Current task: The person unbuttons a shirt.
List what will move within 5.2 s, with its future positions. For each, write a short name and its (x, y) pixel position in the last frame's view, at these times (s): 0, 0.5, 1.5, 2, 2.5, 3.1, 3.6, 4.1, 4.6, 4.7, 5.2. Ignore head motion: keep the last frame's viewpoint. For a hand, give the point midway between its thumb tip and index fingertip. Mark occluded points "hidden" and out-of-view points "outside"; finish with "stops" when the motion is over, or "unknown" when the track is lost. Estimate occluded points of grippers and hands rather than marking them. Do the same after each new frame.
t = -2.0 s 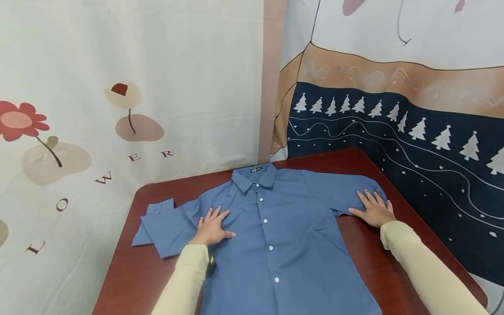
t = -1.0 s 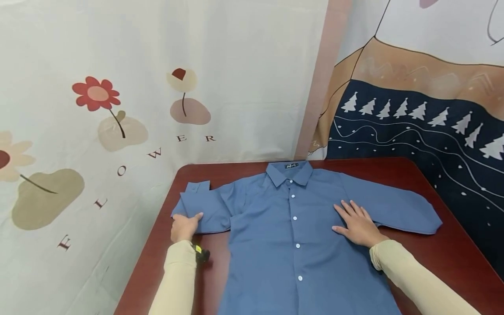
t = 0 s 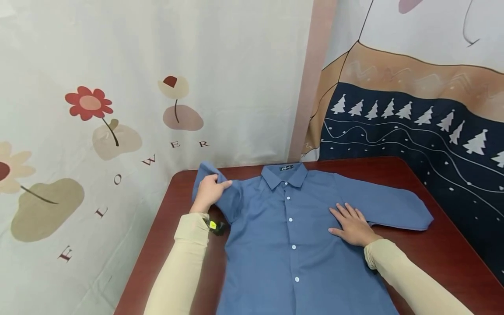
left hand: (217, 185) (194, 186) (156, 218) (157, 218) (186, 216) (204, 213) (232, 211) (237, 216) (232, 217) (231, 217) (240, 212)
right hand: (323, 220) (324, 221) (323, 220) (323, 220) (319, 220) (303, 230) (305, 220) (320, 213) (320, 212) (320, 212) (311, 200)

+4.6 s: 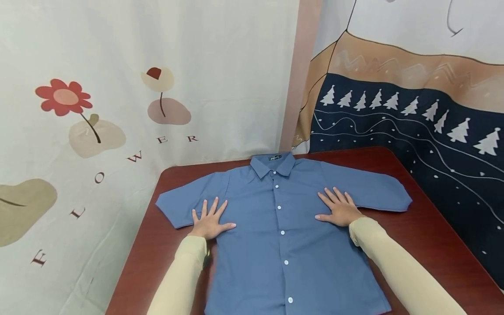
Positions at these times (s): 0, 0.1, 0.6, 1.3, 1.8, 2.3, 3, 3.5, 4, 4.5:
left hand: (224, 213) (222, 213) (231, 208) (253, 200) (256, 183) (264, 194) (269, 195) (270, 196) (268, 194) (266, 191)
right hand: (312, 205) (312, 205) (302, 193) (275, 182) (270, 189) (277, 200) (272, 195) stops

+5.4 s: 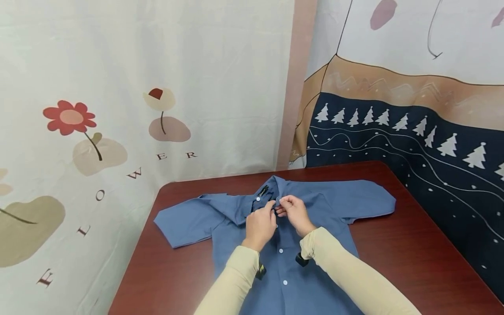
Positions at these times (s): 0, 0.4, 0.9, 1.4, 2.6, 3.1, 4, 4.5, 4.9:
right hand: (273, 203) (275, 203) (284, 204) (277, 208) (269, 212) (271, 213) (272, 212) (272, 210) (278, 205)

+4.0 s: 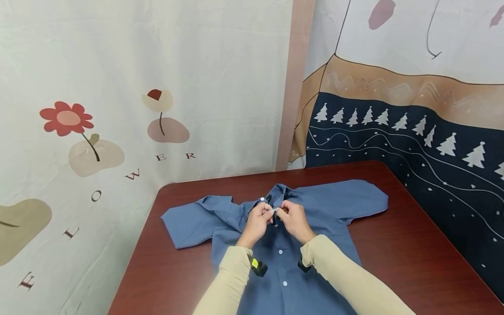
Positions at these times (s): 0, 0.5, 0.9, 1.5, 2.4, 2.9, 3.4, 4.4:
left hand: (266, 212) (264, 210) (256, 205) (270, 222) (267, 218) (267, 219) (266, 217) (264, 214)
right hand: (271, 212) (272, 210) (277, 205) (280, 203) (279, 215) (271, 221) (271, 220) (270, 217)

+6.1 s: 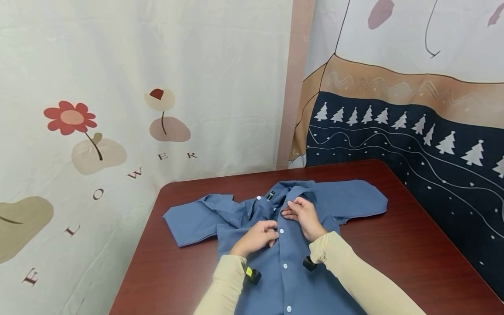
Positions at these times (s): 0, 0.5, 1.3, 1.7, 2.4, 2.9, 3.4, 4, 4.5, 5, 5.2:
left hand: (270, 236) (264, 218) (267, 214) (267, 214) (265, 214) (262, 213) (272, 221) (275, 231) (268, 221) stops
right hand: (282, 205) (288, 208) (269, 213) (270, 211) (269, 211) (272, 209) (277, 204) (285, 201) (290, 209) (279, 221) (273, 219)

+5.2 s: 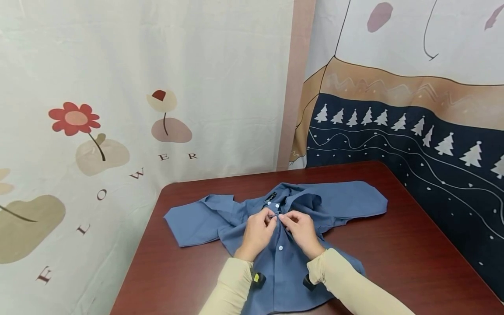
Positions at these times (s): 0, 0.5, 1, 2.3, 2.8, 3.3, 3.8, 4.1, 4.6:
left hand: (269, 217) (270, 220) (268, 220) (262, 217) (248, 217) (247, 218) (273, 226) (273, 233) (266, 225)
right hand: (274, 218) (273, 217) (271, 218) (275, 213) (282, 207) (285, 205) (284, 204) (284, 204) (284, 211)

